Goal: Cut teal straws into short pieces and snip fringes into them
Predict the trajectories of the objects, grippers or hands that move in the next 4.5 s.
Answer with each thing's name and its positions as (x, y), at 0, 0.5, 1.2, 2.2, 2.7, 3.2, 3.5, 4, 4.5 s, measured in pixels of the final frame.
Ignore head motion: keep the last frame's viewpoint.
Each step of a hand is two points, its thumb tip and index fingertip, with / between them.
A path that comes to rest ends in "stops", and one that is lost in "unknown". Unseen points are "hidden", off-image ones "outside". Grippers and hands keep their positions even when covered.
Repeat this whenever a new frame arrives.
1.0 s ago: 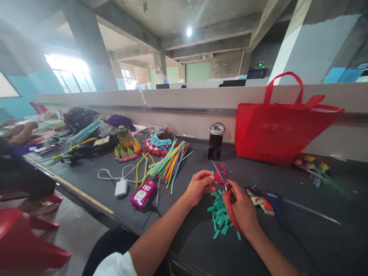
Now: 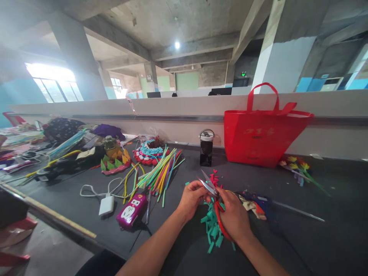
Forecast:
red-handled scissors: (215, 199) (216, 199) (222, 198) (229, 198) (214, 203) (216, 202) (216, 201) (217, 200) (227, 201)
short teal straw piece: (206, 189) (208, 189) (206, 184) (217, 198) (204, 181) (208, 183) (207, 183) (204, 182) (215, 197)
left hand: (209, 189)/(206, 190) (210, 188)/(206, 189) (208, 190)/(206, 188) (220, 202)/(216, 201) (207, 185)/(204, 186) (209, 188)/(207, 188) (209, 188)/(207, 187) (205, 187)/(204, 188) (214, 205)/(213, 203)
right hand: (221, 203)/(216, 189) (221, 202)/(215, 190) (224, 199)/(221, 188) (221, 195)/(223, 185) (215, 204)/(214, 189) (218, 205)/(214, 191) (219, 205)/(214, 192) (218, 202)/(216, 192) (221, 198)/(222, 187)

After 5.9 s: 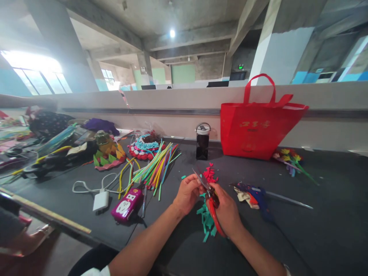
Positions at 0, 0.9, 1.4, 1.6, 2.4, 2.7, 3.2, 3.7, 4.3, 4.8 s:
red-handled scissors: (210, 196) (211, 197) (211, 197) (210, 196) (223, 193) (224, 190) (212, 195) stops
short teal straw piece: (201, 177) (202, 179) (203, 179) (202, 179) (211, 191) (213, 191) (199, 175) (200, 179) stops
left hand: (203, 181)/(201, 183) (203, 183)/(202, 185) (203, 183)/(202, 185) (204, 184)/(202, 185) (212, 194)/(211, 194) (216, 196)/(213, 194) (201, 179)/(199, 180) (203, 181)/(201, 181) stops
right hand: (212, 199)/(208, 186) (212, 200)/(207, 188) (212, 200)/(207, 189) (213, 198)/(207, 188) (216, 191)/(217, 180) (217, 188)/(218, 178) (209, 194)/(209, 182) (210, 198)/(207, 186) stops

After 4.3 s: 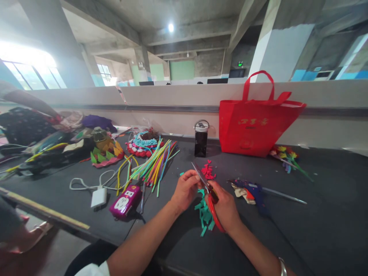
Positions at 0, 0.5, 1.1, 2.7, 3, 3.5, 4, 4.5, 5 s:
red-handled scissors: (209, 193) (209, 193) (213, 192) (217, 183) (216, 183) (214, 186) (218, 186) (210, 190) (208, 193)
short teal straw piece: (200, 178) (200, 176) (198, 175) (183, 178) stops
short teal straw piece: hidden hidden hidden hidden hidden (207, 186) (209, 187) (197, 171) (199, 174)
left hand: (201, 178)/(199, 179) (201, 178)/(199, 179) (198, 177)/(197, 176) (205, 191)/(207, 191) (200, 192)/(199, 193) (208, 193)/(208, 190) (213, 193)/(208, 191) (199, 176)/(197, 175) (201, 179)/(199, 177)
right hand: (210, 195)/(204, 185) (210, 195)/(205, 185) (211, 191)/(209, 182) (218, 184)/(218, 174) (217, 184)/(217, 174) (211, 186)/(211, 176) (212, 185)/(214, 177) (208, 190)/(207, 178) (210, 194)/(205, 181)

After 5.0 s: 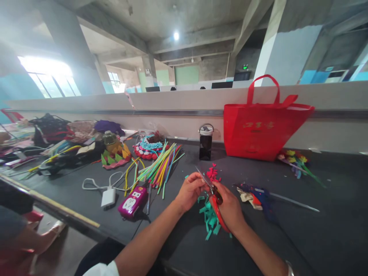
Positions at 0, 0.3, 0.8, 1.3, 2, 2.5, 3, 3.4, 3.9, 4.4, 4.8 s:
red-handled scissors: (213, 195) (212, 195) (212, 195) (212, 195) (219, 191) (219, 193) (223, 190) stops
short teal straw piece: (204, 176) (203, 176) (203, 177) (203, 176) (205, 192) (168, 193) (207, 188) (201, 198) stops
left hand: (206, 182)/(203, 180) (205, 181)/(203, 180) (205, 182)/(202, 180) (205, 182)/(203, 181) (202, 196)/(202, 196) (170, 198)/(168, 200) (205, 190)/(207, 190) (208, 195)/(209, 195) (190, 187)/(190, 183) (118, 194)/(107, 192) (106, 194)/(106, 192)

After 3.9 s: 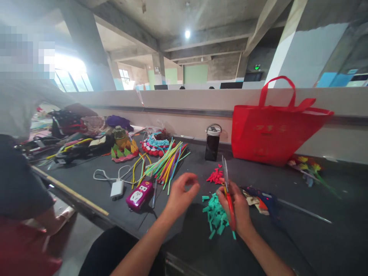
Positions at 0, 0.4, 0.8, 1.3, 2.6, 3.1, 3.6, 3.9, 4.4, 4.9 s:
white charger with cable: (117, 189) (119, 185) (114, 183) (130, 187) (130, 185) (133, 186) (136, 186) stops
left hand: (196, 185)/(196, 181) (126, 186)/(115, 183) (116, 185)/(116, 183) (134, 187)/(130, 180) (138, 189)/(128, 181) (141, 190)/(131, 181) (141, 192)/(136, 183) stops

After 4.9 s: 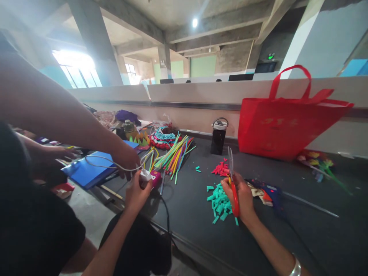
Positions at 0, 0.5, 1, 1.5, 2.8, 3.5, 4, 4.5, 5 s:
red-handled scissors: (233, 182) (232, 182) (233, 181) (236, 179) (236, 178) (223, 181) stops
short teal straw piece: hidden hidden hidden hidden (223, 181) (213, 165) stops
left hand: (151, 179)/(144, 171) (153, 176)/(144, 172) (152, 175)/(146, 174) (152, 179)/(143, 172) (224, 183)/(223, 183) (215, 168)/(212, 167) stops

